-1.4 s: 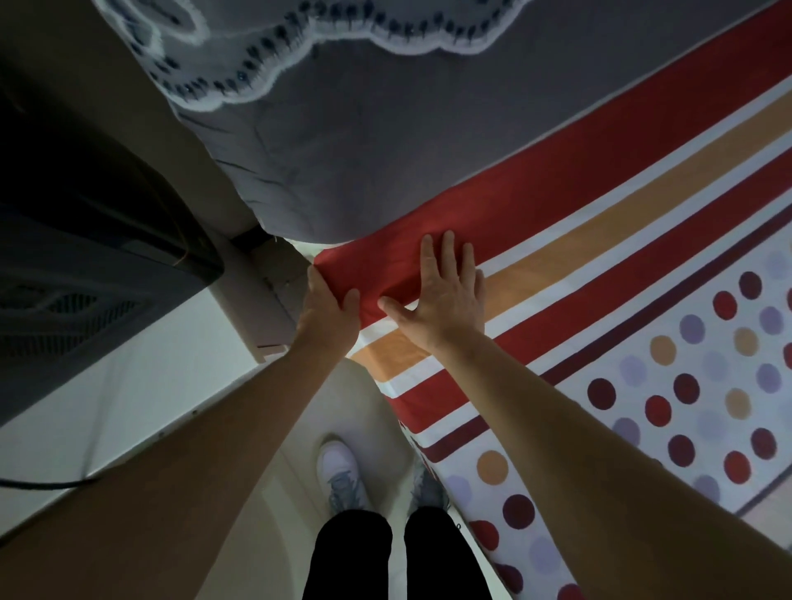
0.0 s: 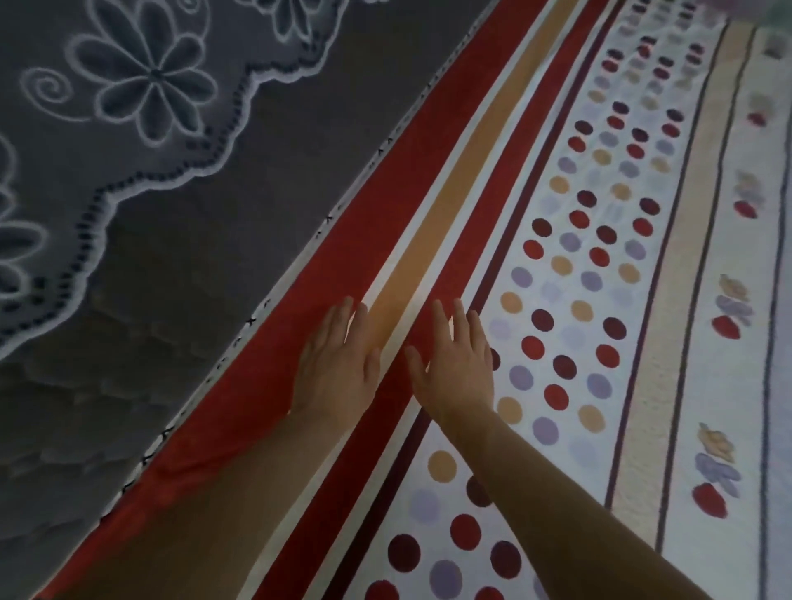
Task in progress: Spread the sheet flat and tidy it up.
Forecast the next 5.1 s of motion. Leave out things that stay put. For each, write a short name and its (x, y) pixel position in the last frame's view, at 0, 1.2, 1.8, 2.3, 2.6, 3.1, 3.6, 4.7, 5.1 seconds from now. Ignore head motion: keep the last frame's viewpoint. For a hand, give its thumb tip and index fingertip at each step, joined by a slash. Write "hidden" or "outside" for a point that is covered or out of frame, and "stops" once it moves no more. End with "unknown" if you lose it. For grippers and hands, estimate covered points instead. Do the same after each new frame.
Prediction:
striped and dotted bed sheet: (582, 297) (529, 333) (489, 354) (507, 383) (464, 414) (424, 482) (454, 502) hidden hidden
left hand: (376, 341)/(361, 298) (397, 301)/(393, 263) (356, 323)/(345, 282) (369, 410)/(359, 364) (303, 424)/(285, 382) (182, 511)/(161, 465) (225, 597)/(223, 534) unknown
right hand: (410, 337)/(441, 295) (406, 303)/(438, 281) (365, 327)/(396, 299) (404, 407)/(433, 376) (348, 440)/(378, 401) (231, 561)/(257, 499) outside/(303, 560) unknown

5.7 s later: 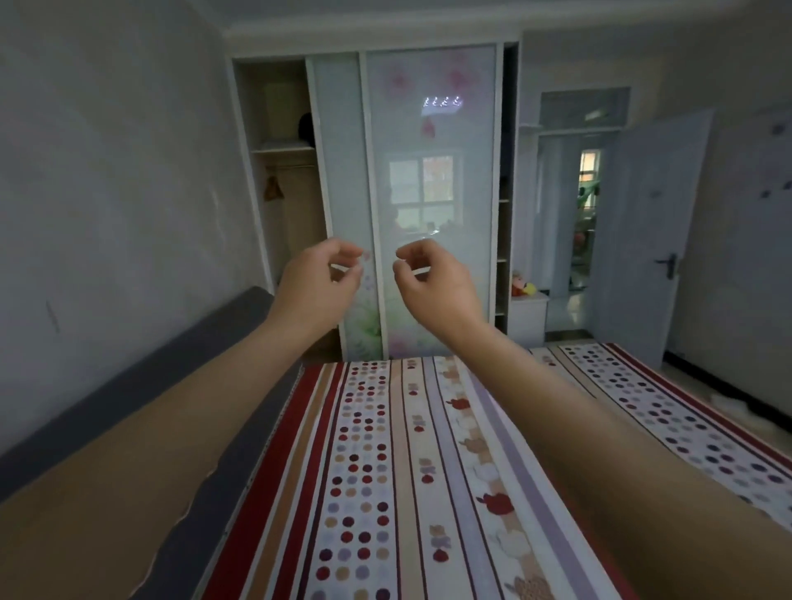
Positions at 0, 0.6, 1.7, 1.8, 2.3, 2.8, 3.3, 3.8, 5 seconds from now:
left hand: (359, 261)/(362, 245) (389, 317)/(390, 296) (765, 423)/(764, 392) outside outside outside outside outside outside
right hand: (400, 256)/(401, 246) (448, 326)/(447, 311) outside outside outside outside outside outside outside

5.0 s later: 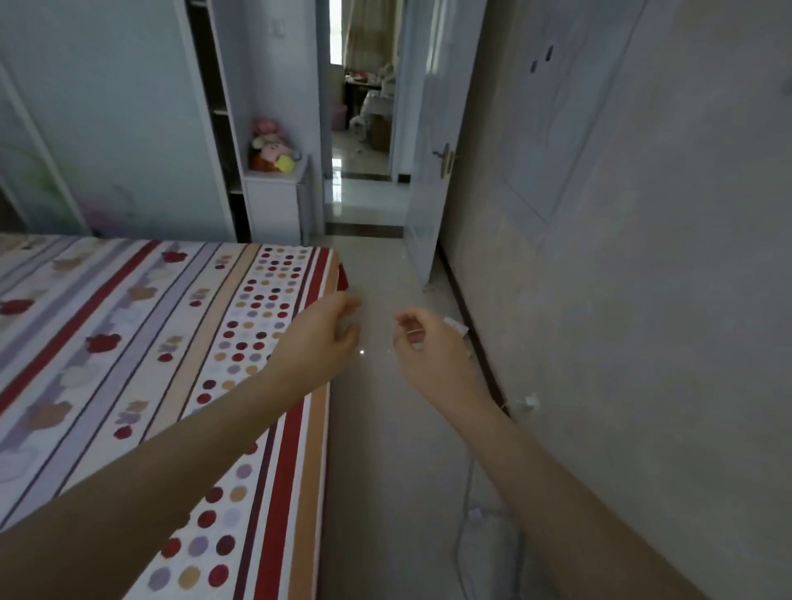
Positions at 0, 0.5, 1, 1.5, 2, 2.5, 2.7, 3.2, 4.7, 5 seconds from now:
striped and dotted bed sheet: (136, 346) (136, 346) (136, 346) (136, 346) (136, 346) (136, 346) (136, 346) (136, 346) (278, 378) (280, 375)
left hand: (357, 322)/(362, 297) (339, 240)/(337, 224) (275, 219)/(266, 208) (217, 219)/(205, 214) (220, 217)/(204, 213) (237, 258)/(223, 257) (248, 286)/(235, 286) (288, 351)/(279, 354) (326, 386)/(326, 387) (332, 386)/(332, 387)
right hand: (397, 326)/(394, 317) (369, 236)/(366, 232) (305, 209)/(298, 205) (243, 209)/(234, 207) (234, 206)/(221, 206) (250, 244)/(241, 247) (262, 273)/(253, 276) (297, 339)/(290, 342) (329, 368)/(325, 365) (333, 368)/(332, 367)

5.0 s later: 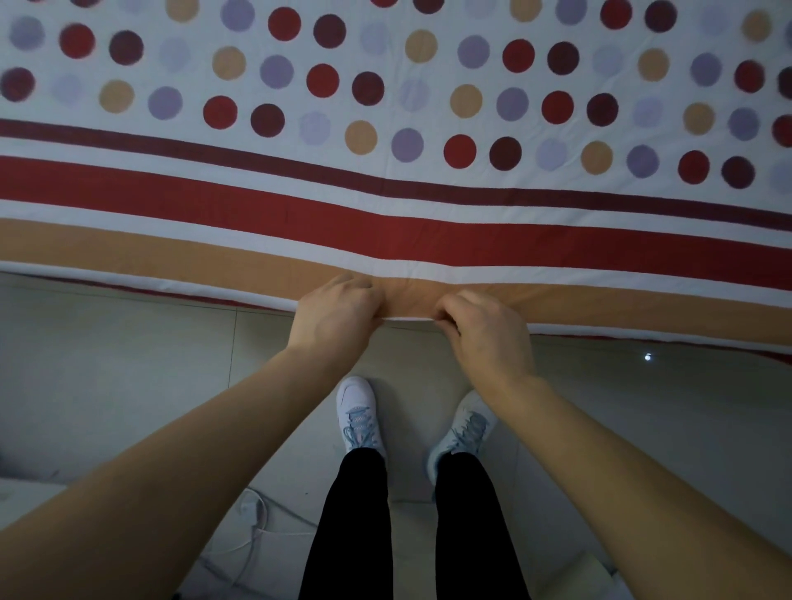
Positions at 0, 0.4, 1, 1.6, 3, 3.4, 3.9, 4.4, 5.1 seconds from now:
striped and dotted bed sheet: (396, 155) (366, 128) (194, 105) (145, 119) (510, 112) (665, 129) (688, 153) (702, 157) outside
left hand: (376, 314)/(373, 313) (324, 310)/(322, 301) (153, 282)/(145, 263) (113, 278)/(113, 273) (467, 306)/(473, 297) (593, 327)/(595, 311) (590, 326)/(600, 321) (627, 336)/(621, 319) (766, 332)/(768, 309)
right hand: (438, 320)/(442, 319) (409, 315)/(414, 306) (214, 287)/(219, 276) (201, 287)/(185, 278) (527, 304)/(525, 288) (665, 327)/(671, 306) (677, 337)/(676, 330) (681, 349)/(679, 331) (771, 343)/(788, 313)

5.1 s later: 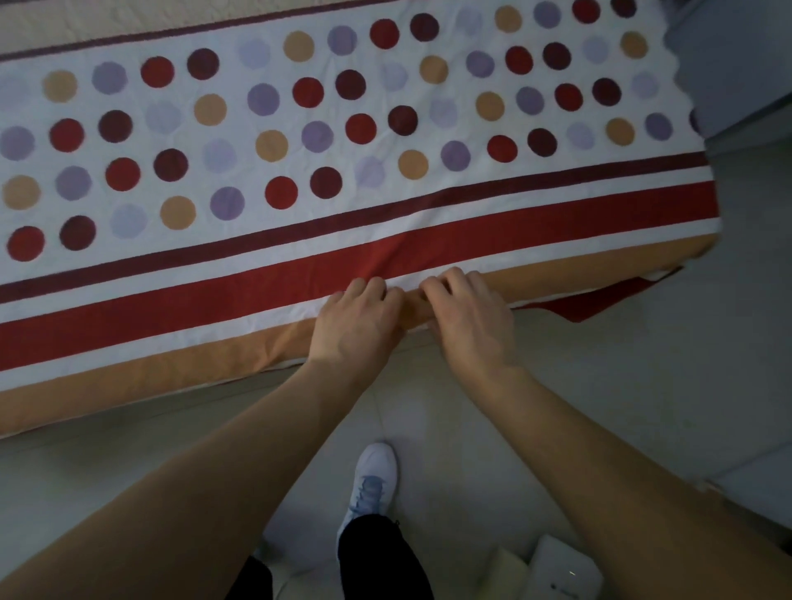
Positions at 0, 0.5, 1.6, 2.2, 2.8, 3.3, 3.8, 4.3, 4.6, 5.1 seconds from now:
striped and dotted bed sheet: (346, 167) (363, 160) (405, 159) (416, 138) outside stops
left hand: (403, 315)/(399, 292) (407, 313)/(417, 289) (461, 299)/(464, 276) (476, 302)/(479, 287) (560, 68)/(574, 33) unknown
right hand: (436, 317)/(430, 286) (446, 320)/(438, 310) (509, 301)/(510, 271) (519, 313)/(523, 296) (575, 63)/(597, 22) unknown

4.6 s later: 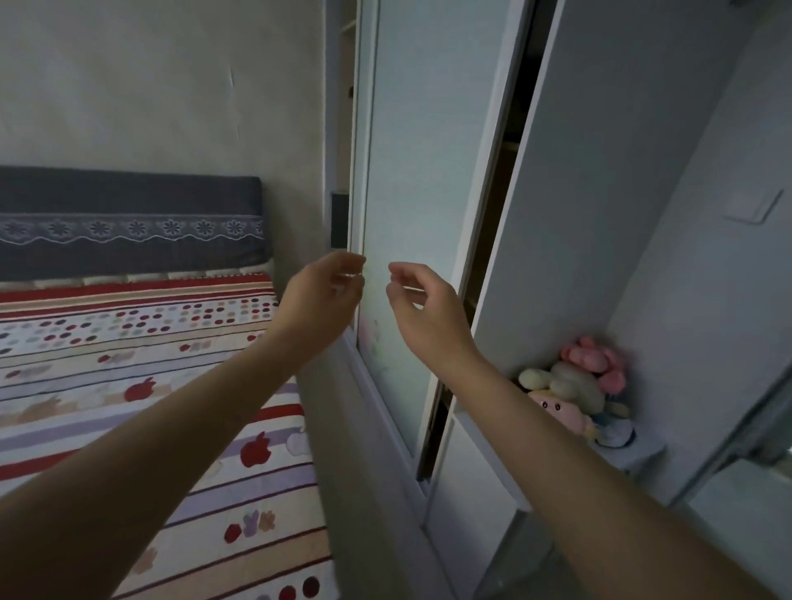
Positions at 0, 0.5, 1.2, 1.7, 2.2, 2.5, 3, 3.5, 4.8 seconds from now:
left hand: (362, 275)/(365, 256) (396, 252)/(396, 239) (352, 241)/(349, 230) (295, 226)/(300, 217) (275, 229)/(279, 222) (278, 219)/(281, 214) (276, 213)/(277, 208) (266, 207)/(268, 205) (258, 229)/(258, 229)
right hand: (390, 280)/(390, 263) (420, 251)/(413, 241) (377, 242)/(370, 234) (314, 225)/(309, 221) (290, 228)/(286, 223) (293, 221)/(289, 218) (288, 212)/(285, 211) (282, 206)/(280, 205) (270, 233)/(268, 233)

